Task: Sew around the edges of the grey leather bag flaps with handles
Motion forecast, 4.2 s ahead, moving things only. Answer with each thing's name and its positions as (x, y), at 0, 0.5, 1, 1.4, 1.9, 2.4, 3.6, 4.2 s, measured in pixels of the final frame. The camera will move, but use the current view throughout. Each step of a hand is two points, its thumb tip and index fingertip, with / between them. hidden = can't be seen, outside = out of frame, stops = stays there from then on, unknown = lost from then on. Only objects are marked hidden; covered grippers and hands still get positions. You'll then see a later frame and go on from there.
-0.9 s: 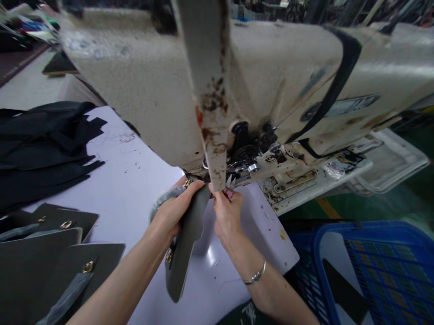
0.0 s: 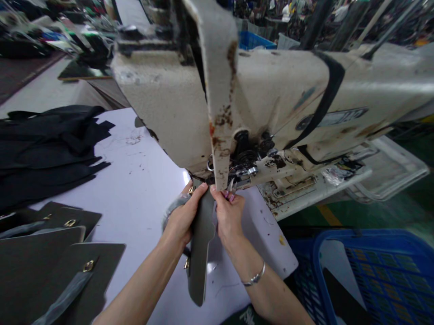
grey leather bag flap with handle: (201, 238) (226, 238) (232, 236) (229, 229) (225, 232) (229, 238) (225, 227) (220, 216)
pink thread snips: (228, 190) (236, 188) (238, 188) (239, 187) (238, 194) (240, 200) (249, 194) hidden
left hand: (209, 185)/(203, 180) (213, 188)/(210, 186) (213, 189)/(211, 186) (211, 185)/(208, 181) (187, 247)/(188, 235) (221, 213)/(221, 212) unknown
right hand: (212, 186)/(214, 199) (216, 190)/(220, 193) (215, 197)/(225, 203) (215, 192)/(223, 196) (214, 205)/(220, 210) (217, 205)/(216, 206) (224, 205)/(228, 208) (220, 192)/(226, 197)

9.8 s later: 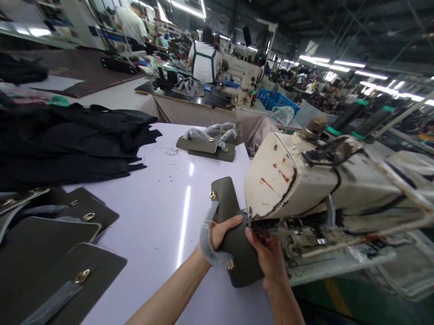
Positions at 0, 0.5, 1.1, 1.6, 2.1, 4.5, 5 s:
grey leather bag flap with handle: (233, 233) (232, 232) (236, 239) (235, 238) (236, 240) (237, 229) (231, 221)
pink thread snips: hidden (261, 241) (281, 228) (273, 230) (274, 230) (264, 246) (265, 239)
left hand: (244, 217)/(236, 212) (241, 221)/(236, 210) (248, 228)/(234, 222) (246, 228)/(237, 222) (246, 227)/(237, 223) (249, 198)/(247, 203) (239, 193)/(233, 195)
right hand: (247, 229)/(245, 232) (247, 236)/(252, 256) (259, 236)/(268, 243) (259, 234)/(274, 248) (259, 232)/(276, 246) (248, 241)/(260, 257) (245, 231)/(250, 246)

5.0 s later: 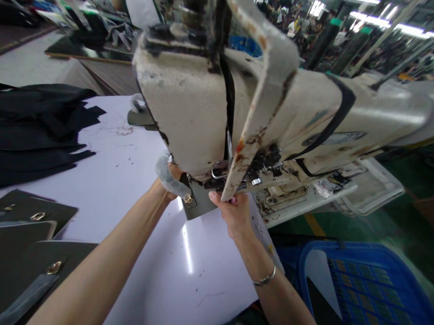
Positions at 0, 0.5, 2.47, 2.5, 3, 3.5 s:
grey leather bag flap with handle: (194, 190) (194, 190) (182, 182) (181, 182) (168, 176) (139, 190)
pink thread snips: (232, 199) (234, 209) (218, 204) (218, 204) (220, 202) (226, 197)
left hand: (199, 160)/(196, 164) (199, 163)/(201, 160) (179, 155)/(183, 154) (179, 155)/(183, 154) (178, 164)/(175, 158) (166, 188)/(159, 186)
right hand: (210, 196)/(218, 207) (211, 204)/(210, 220) (203, 192)/(207, 212) (203, 191)/(207, 211) (204, 191)/(207, 208) (208, 192)/(218, 207)

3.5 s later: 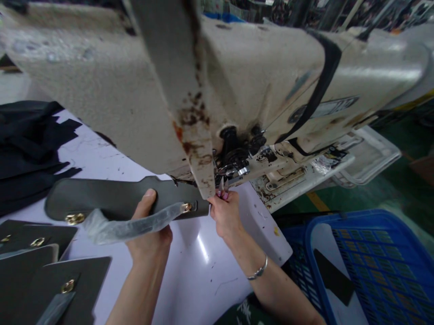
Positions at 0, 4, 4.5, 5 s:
grey leather bag flap with handle: (129, 200) (133, 217) (159, 253) (198, 248)
right hand: (203, 189)/(217, 202) (203, 184)/(192, 199) (202, 185)/(201, 199) (203, 187)/(203, 197)

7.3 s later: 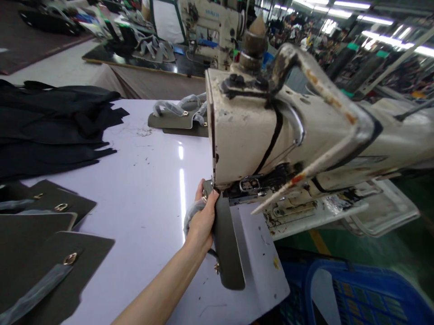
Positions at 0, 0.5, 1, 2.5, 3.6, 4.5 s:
grey leather bag flap with handle: (226, 237) (213, 206) (203, 183) (203, 183) hidden hidden
grey leather bag flap with handle: (56, 282) (56, 282) outside (157, 212) (183, 165) (190, 175)
pink thread snips: hidden hidden hidden (240, 237) (237, 213) (238, 212)

